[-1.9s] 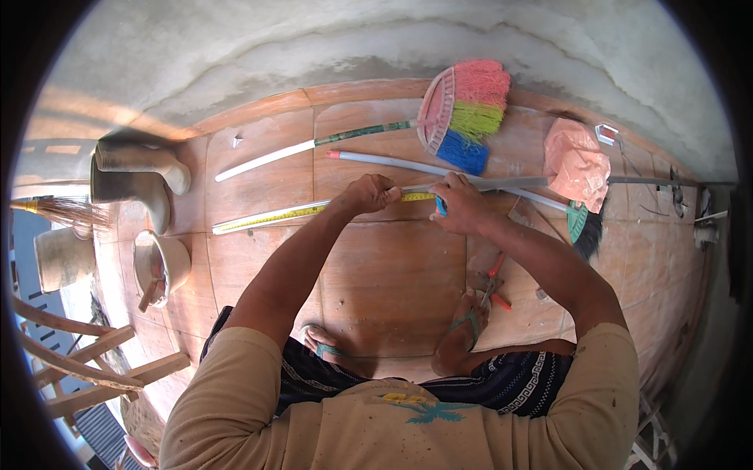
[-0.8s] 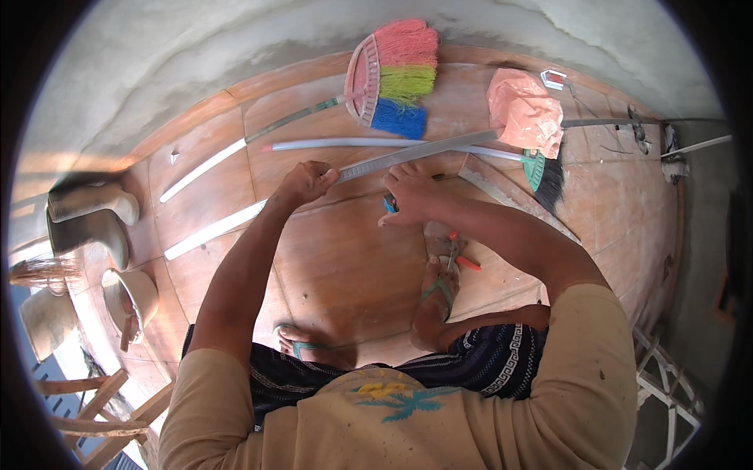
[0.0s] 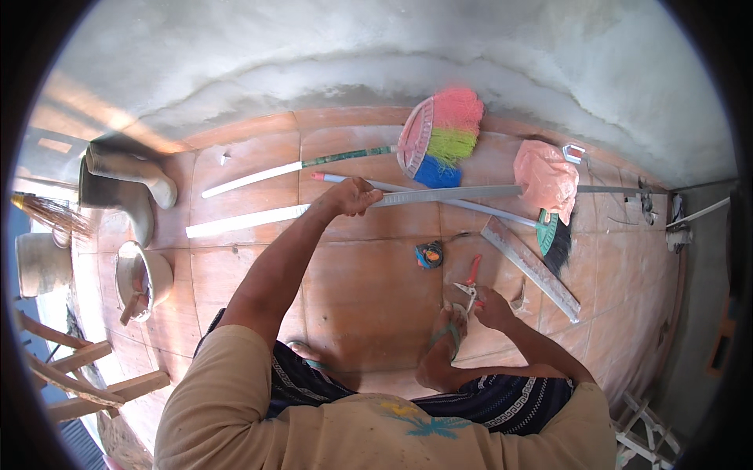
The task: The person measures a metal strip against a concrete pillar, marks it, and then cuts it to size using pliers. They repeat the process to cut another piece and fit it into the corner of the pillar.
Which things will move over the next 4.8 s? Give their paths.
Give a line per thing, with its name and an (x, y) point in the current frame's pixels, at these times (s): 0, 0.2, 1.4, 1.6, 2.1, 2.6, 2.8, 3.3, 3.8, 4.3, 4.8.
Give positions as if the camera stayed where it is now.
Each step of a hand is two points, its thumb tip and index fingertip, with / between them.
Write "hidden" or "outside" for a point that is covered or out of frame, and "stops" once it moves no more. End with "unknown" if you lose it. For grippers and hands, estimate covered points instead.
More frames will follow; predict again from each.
long silver metal strip: (409, 196) (405, 183) (380, 185) (377, 189) (379, 186) (380, 189) (380, 190) (373, 199) stops
red-handled metal snips: (473, 289) (505, 284) (399, 261) (388, 257) (387, 250) (382, 243) (381, 242) (384, 249) (384, 245) (387, 251) (386, 253)
left hand: (383, 191)/(370, 205) (389, 178)/(374, 190) (359, 188)/(345, 183) (359, 191)/(345, 184) (359, 192)/(342, 184) (361, 194)/(346, 186) (360, 195)/(346, 189) (347, 213)/(343, 199) (342, 203)/(339, 191) (340, 207)/(339, 193) (342, 212)/(344, 189)
right hand: (479, 306)/(481, 294) (512, 295)/(514, 277) (370, 249)/(372, 246) (361, 248)/(363, 250) (359, 245)/(361, 241) (360, 242)/(360, 231) (360, 242)/(360, 232) (361, 250)/(360, 259) (364, 247)/(358, 242) (365, 252)/(366, 243) (362, 248)/(367, 244)

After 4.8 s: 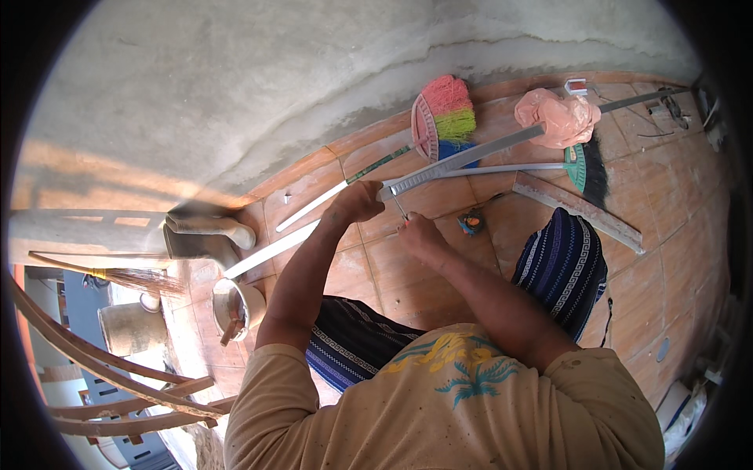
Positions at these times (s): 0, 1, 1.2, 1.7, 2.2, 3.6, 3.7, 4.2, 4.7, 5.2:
red-handled metal snips: (407, 219) (413, 221) (414, 223) (413, 222) (411, 221) (414, 219) (415, 218) (411, 217) (410, 233) (441, 222)
left hand: (378, 206)/(376, 190) (389, 194)/(373, 193) (389, 187)/(374, 190) (390, 208)/(377, 214) (389, 205)/(378, 205) (391, 201)/(379, 198) (391, 200)/(379, 198) (387, 198)/(376, 196) (384, 199)/(381, 181) (362, 223)/(368, 200)
right hand: (400, 228)/(407, 226) (407, 230)/(413, 228) (406, 230)/(414, 223) (406, 227)/(415, 225) (403, 227)/(414, 225) (406, 224)/(414, 220) (408, 225)/(415, 220) (406, 225)/(411, 221) (410, 245)/(412, 238) (431, 225)/(436, 226)

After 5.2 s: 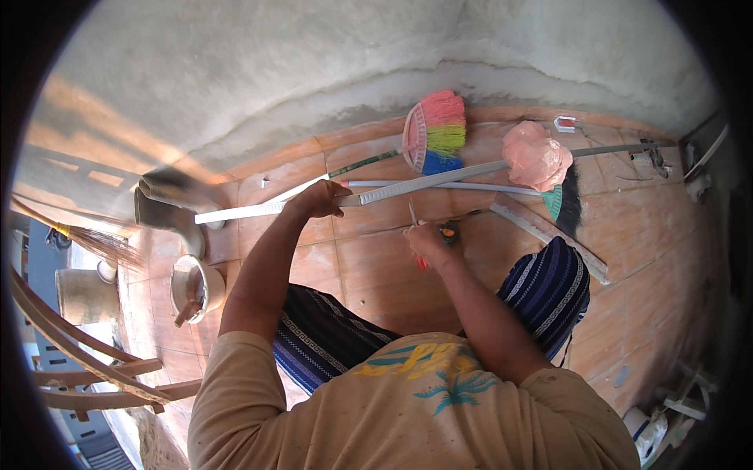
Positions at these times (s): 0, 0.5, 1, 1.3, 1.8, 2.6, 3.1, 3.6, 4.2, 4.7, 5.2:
long silver metal strip: (376, 195) (382, 201) (380, 203) (383, 203) (405, 215) (405, 205) (403, 204) (401, 205) (401, 204) (398, 201) (396, 197)
red-handled metal snips: (416, 228) (438, 215) (430, 217) (429, 219) (428, 214) (426, 228) (418, 227) stops
left hand: (339, 218)/(348, 196) (328, 231)/(334, 212) (319, 236)/(323, 219) (346, 240)/(337, 216) (394, 227)/(390, 216) (388, 214)/(389, 207) (392, 209)/(387, 207) (390, 211)/(389, 208) (387, 208)/(385, 205) (388, 213)/(383, 205) (390, 207)/(380, 197)
right hand: (406, 230)/(410, 232) (429, 217)/(431, 218) (425, 222)/(427, 227) (423, 224)/(425, 230) (419, 217)/(422, 222) (419, 235)/(424, 243) (409, 230)/(415, 243) (408, 231)/(414, 246) (406, 235)/(413, 251) (404, 233)/(414, 238) (407, 230)/(414, 232)

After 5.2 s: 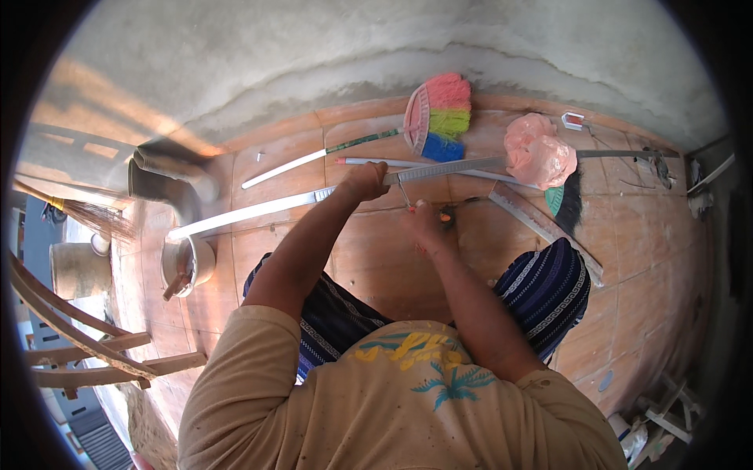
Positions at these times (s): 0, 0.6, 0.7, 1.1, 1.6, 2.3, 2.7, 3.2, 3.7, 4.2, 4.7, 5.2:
left hand: (388, 187)/(379, 176) (386, 186)/(376, 179) (386, 185)/(375, 178) (386, 184)/(375, 179) (386, 189)/(379, 189) (385, 184)/(378, 182) (383, 191)/(372, 184) (384, 179)/(369, 174) (376, 187)/(369, 182) (379, 188)/(366, 186) (371, 193)/(364, 190) (367, 193)/(367, 186)

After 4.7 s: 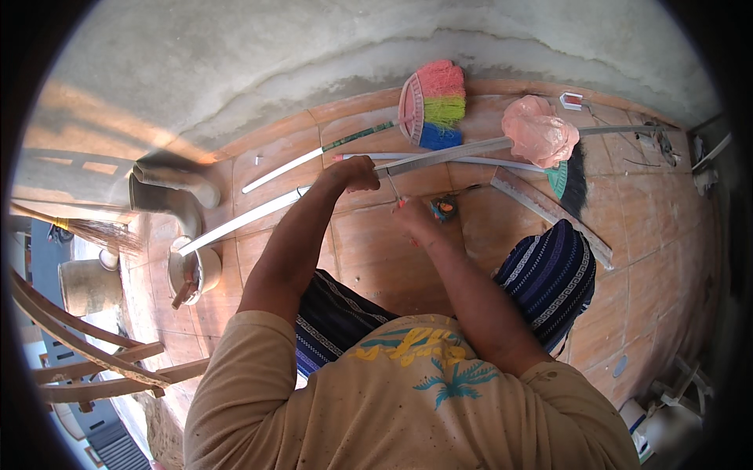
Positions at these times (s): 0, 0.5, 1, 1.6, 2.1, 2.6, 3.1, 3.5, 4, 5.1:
long silver metal strip: (386, 172) (386, 173) (384, 173) (385, 176) (383, 171) (375, 160) (302, 182) (309, 163) (291, 149) (209, 103)
red-handled metal snips: (399, 201) (399, 199) (397, 199) (403, 197) (399, 194) (393, 182) (402, 186) (425, 204) (428, 198) (447, 208)
left hand: (370, 188)/(363, 185) (367, 188)/(367, 181) (376, 186)/(363, 182) (387, 187)/(375, 175) (387, 188)/(377, 175) (382, 182)/(368, 173) (375, 167)/(359, 161) (375, 130)/(363, 133) (344, 41)/(352, 58) (186, 45)/(191, 35)
right hand: (393, 207)/(399, 209) (394, 206)/(399, 203) (391, 204)/(400, 204) (400, 212)/(403, 206) (390, 203)/(404, 195) (378, 195)/(396, 191) (399, 201)/(411, 190) (430, 214)/(439, 199) (431, 210)/(438, 201) (447, 232)/(456, 219)

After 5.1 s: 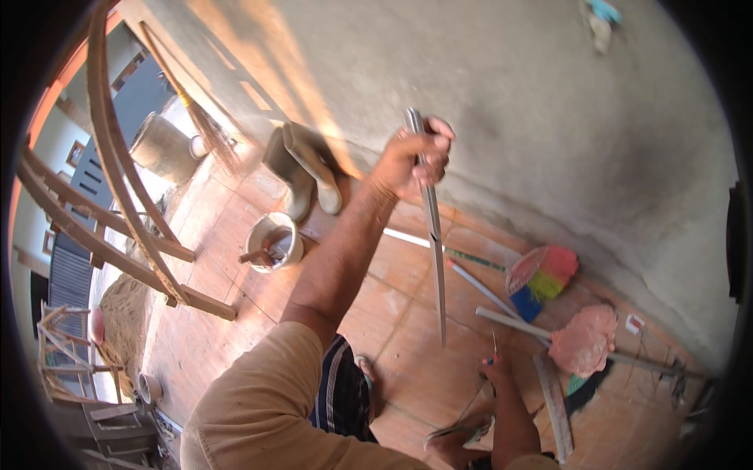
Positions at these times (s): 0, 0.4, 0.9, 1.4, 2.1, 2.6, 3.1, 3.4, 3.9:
long silver metal strip: (432, 217) (281, 213) (71, 412) hidden hidden outside outside outside hidden
blue and orange tape measure: (487, 362) (486, 392) (410, 438) hidden hidden hidden hidden hidden outside
red-handled metal snips: (494, 351) (508, 362) (410, 361) (215, 401) (109, 392) hidden hidden hidden outside
left hand: (445, 140)/(454, 136) (312, 130)/(318, 125) unknown
right hand: (481, 368)/(494, 362) (489, 373)/(489, 376) (415, 393)/(423, 395) (196, 386)/(208, 389) (109, 395)/(116, 396) (104, 405)/(111, 407) (120, 436)/(126, 437) (129, 453)/(135, 456) outside

